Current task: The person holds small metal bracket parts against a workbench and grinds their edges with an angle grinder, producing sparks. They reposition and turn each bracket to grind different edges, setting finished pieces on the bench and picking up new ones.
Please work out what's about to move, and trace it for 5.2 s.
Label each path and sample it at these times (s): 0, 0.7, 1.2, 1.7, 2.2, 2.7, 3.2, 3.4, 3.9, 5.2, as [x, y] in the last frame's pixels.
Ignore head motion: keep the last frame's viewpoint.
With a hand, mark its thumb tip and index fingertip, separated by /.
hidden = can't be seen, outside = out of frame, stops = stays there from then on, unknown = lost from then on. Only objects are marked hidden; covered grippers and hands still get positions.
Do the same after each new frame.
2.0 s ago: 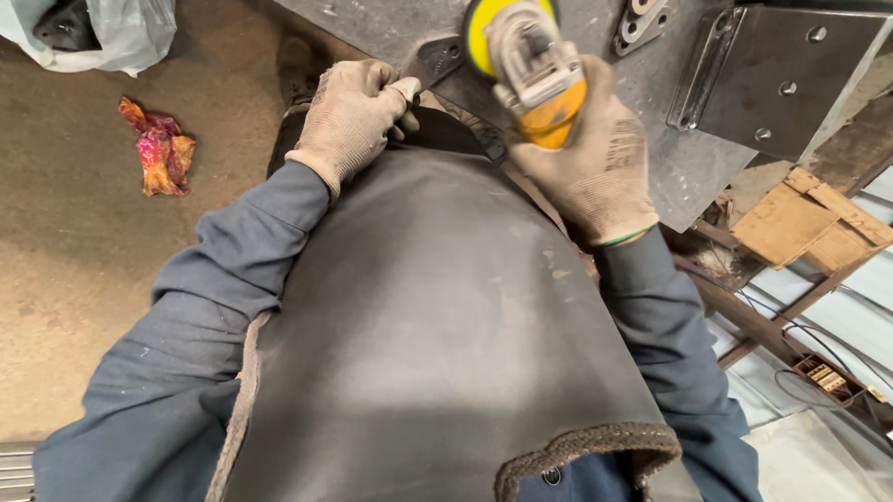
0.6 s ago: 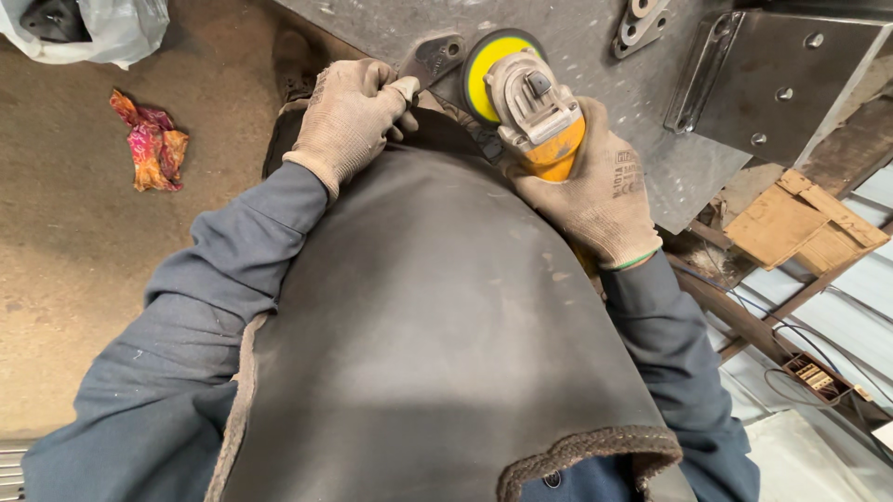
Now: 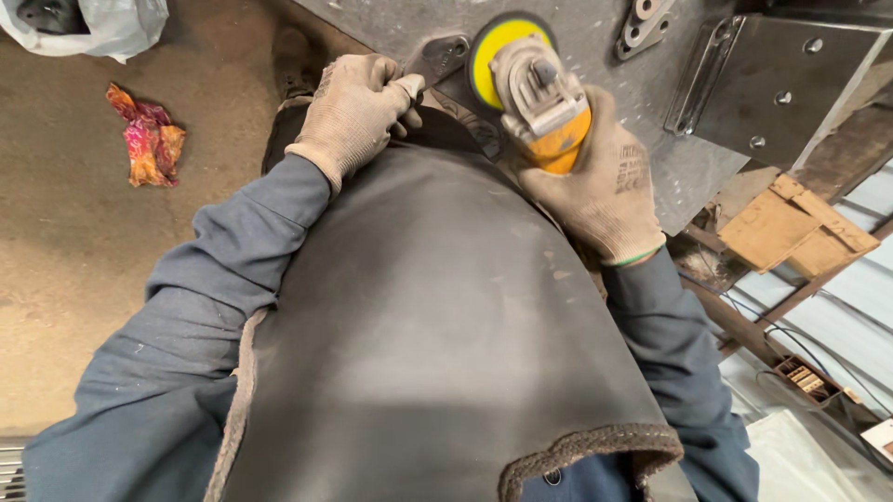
yellow DeWalt angle grinder: [540, 103] [507, 88] [512, 85] [511, 71] [489, 77] [508, 94] [640, 124] [674, 146] [667, 161] [651, 139]
small flat metal bracket with holes: [438, 60] [425, 63] [429, 61] [431, 61] [420, 66] [423, 62] [431, 30] [436, 17] [455, 12] [427, 56]
left hand: [416, 78]/[409, 106] [416, 78]/[407, 106] [417, 78]/[407, 107] [418, 79]/[403, 100] [422, 77]/[401, 89] [418, 78]/[410, 105] [422, 57]/[435, 83] [468, 129]/[463, 129] [439, 25]/outside [417, 59]/[406, 87]
right hand: [517, 159]/[571, 87] [488, 142]/[545, 64] [484, 129]/[547, 65] [477, 118]/[543, 53] [477, 134]/[528, 56] [490, 151]/[547, 76] [597, 148]/[652, 84] [642, 158]/[689, 114] [640, 176]/[677, 137] [617, 155]/[656, 103]

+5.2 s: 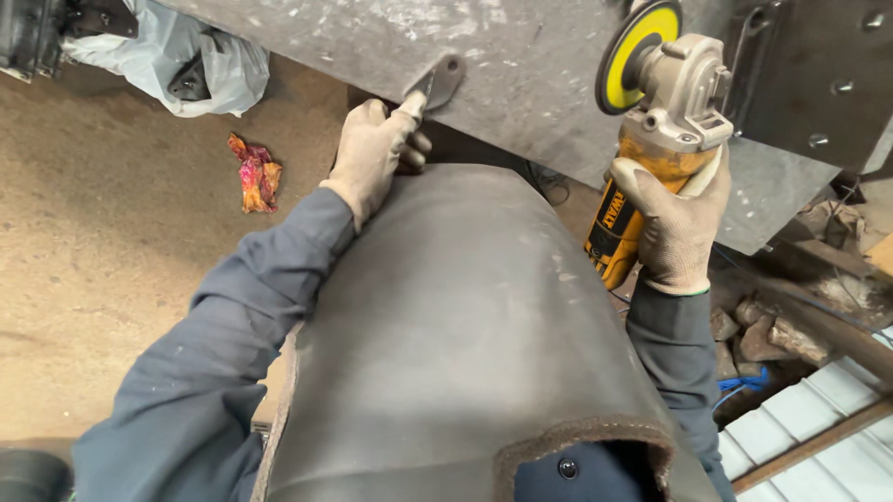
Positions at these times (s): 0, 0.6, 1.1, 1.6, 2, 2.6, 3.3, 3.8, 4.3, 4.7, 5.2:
yellow DeWalt angle grinder: [666, 148] [537, 116] [517, 116] [511, 128] [516, 123] [522, 113] [512, 115] [520, 107] [536, 105] [516, 103] [502, 109]
small flat metal bracket with holes: [437, 85] [442, 96] [443, 100] [439, 101] [441, 101] [445, 103] [443, 102] [448, 101] [451, 96] [448, 101] [441, 102]
left hand: [422, 90]/[417, 115] [419, 110]/[420, 135] [422, 108]/[422, 140] [421, 108]/[419, 141] [421, 107]/[419, 140] [423, 109]/[422, 139] [425, 107]/[422, 139] stops
right hand: [624, 167]/[671, 109] [511, 167]/[568, 94] [507, 173]/[552, 92] [505, 180]/[542, 106] [508, 175]/[555, 96] [504, 159]/[553, 89] [502, 174]/[543, 93] [501, 159]/[555, 83] [513, 159]/[568, 83] [492, 152]/[546, 80] [496, 167]/[536, 84]

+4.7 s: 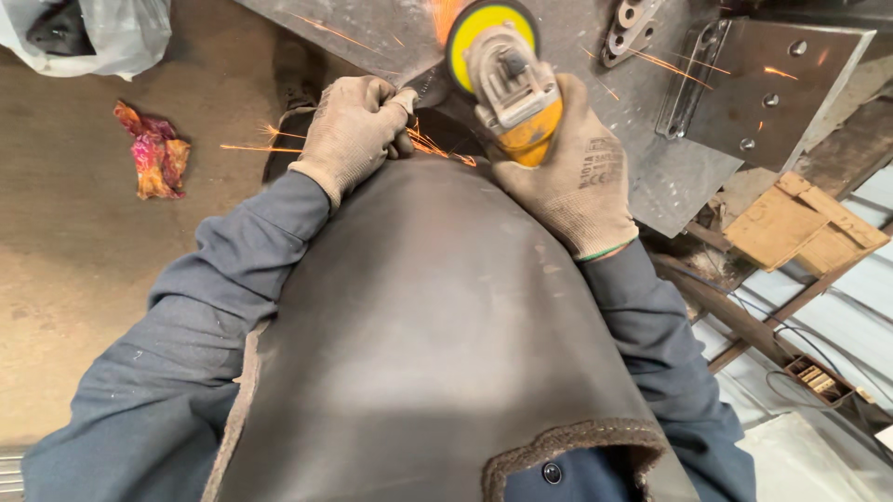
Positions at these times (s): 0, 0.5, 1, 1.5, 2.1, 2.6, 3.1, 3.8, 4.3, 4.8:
yellow DeWalt angle grinder: [516, 95] [500, 100] [509, 84] [496, 91] [513, 100] [514, 104] [503, 119] [501, 120] [511, 110] [531, 97]
right hand: [489, 143]/[549, 74] [489, 158]/[537, 77] [486, 134]/[541, 67] [482, 145]/[535, 71] [490, 162]/[552, 83] [494, 153]/[549, 84] [492, 170]/[537, 99] [493, 175]/[536, 104] [495, 158]/[549, 87] [504, 147]/[561, 77]

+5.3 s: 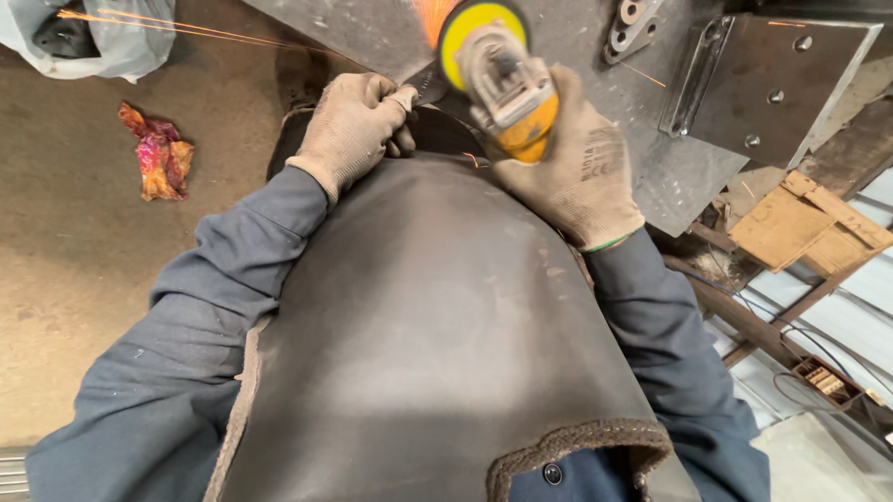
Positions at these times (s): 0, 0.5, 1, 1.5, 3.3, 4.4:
yellow DeWalt angle grinder: [511, 92] [502, 91] [722, 123] [736, 220] [697, 280] [726, 198]
small flat metal bracket with holes: [428, 84] [423, 85] [451, 95] [463, 106] hidden hidden
left hand: [411, 90]/[407, 115] [411, 92]/[407, 119] [418, 119]/[430, 142] [419, 140]/[428, 159] outside [445, 13]/outside
right hand: [487, 153]/[545, 70] [490, 144]/[539, 71] [715, 133]/[731, 90] [762, 230]/[714, 205] [741, 283]/[713, 256] [774, 193]/[726, 175]

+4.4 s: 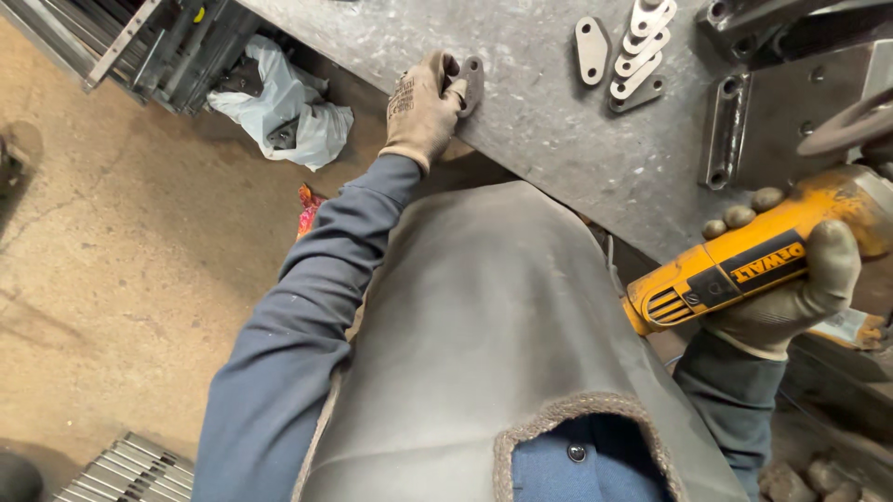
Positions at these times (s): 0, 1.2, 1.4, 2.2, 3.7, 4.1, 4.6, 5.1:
yellow DeWalt angle grinder: [774, 248] [657, 166] [579, 146] [505, 135] [501, 148] [518, 121] [502, 135] [512, 124]
small flat metal bracket with holes: [469, 86] [454, 114] [450, 130] [454, 124] [452, 123] [460, 118] [451, 125] [459, 125]
left hand: [471, 73]/[455, 59] [444, 116]/[438, 141] [436, 137]/[439, 156] [440, 129]/[441, 155] stops
right hand: [834, 239]/[772, 222] [630, 172]/[662, 143] [541, 175]/[591, 108] [495, 182]/[525, 106] [499, 198]/[525, 123] [500, 161]/[542, 97] [493, 182]/[526, 112] [494, 173]/[538, 100]

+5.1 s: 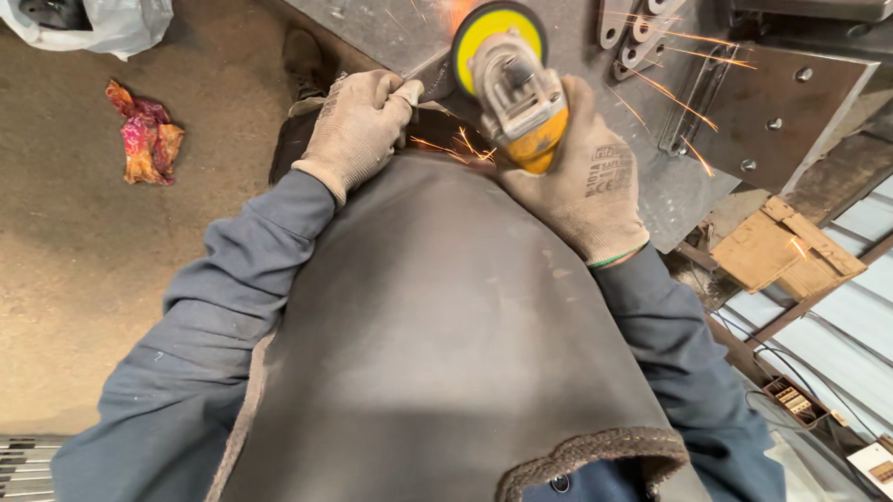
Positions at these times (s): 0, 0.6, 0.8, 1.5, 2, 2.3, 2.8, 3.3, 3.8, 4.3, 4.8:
yellow DeWalt angle grinder: [523, 103] [548, 90] [543, 92] [526, 96] [504, 104] [502, 98] [524, 72] [511, 93] [526, 99] [509, 110] [518, 109]
left hand: [416, 86]/[406, 115] [416, 85]/[406, 120] [417, 86]/[408, 122] [420, 90]/[399, 118] [420, 87]/[411, 101] [426, 87]/[399, 111] [423, 104]/[426, 80] [425, 81]/[408, 111] [419, 89]/[406, 121] [416, 83]/[406, 116] [422, 81]/[400, 114]
right hand: [496, 158]/[560, 79] [514, 137]/[582, 68] [514, 145]/[581, 71] [492, 139]/[561, 68] [487, 152]/[540, 82] [487, 153]/[537, 74] [501, 128]/[560, 52] [493, 147]/[546, 70] [502, 149]/[558, 76] [493, 160]/[545, 87] [499, 160]/[554, 82]

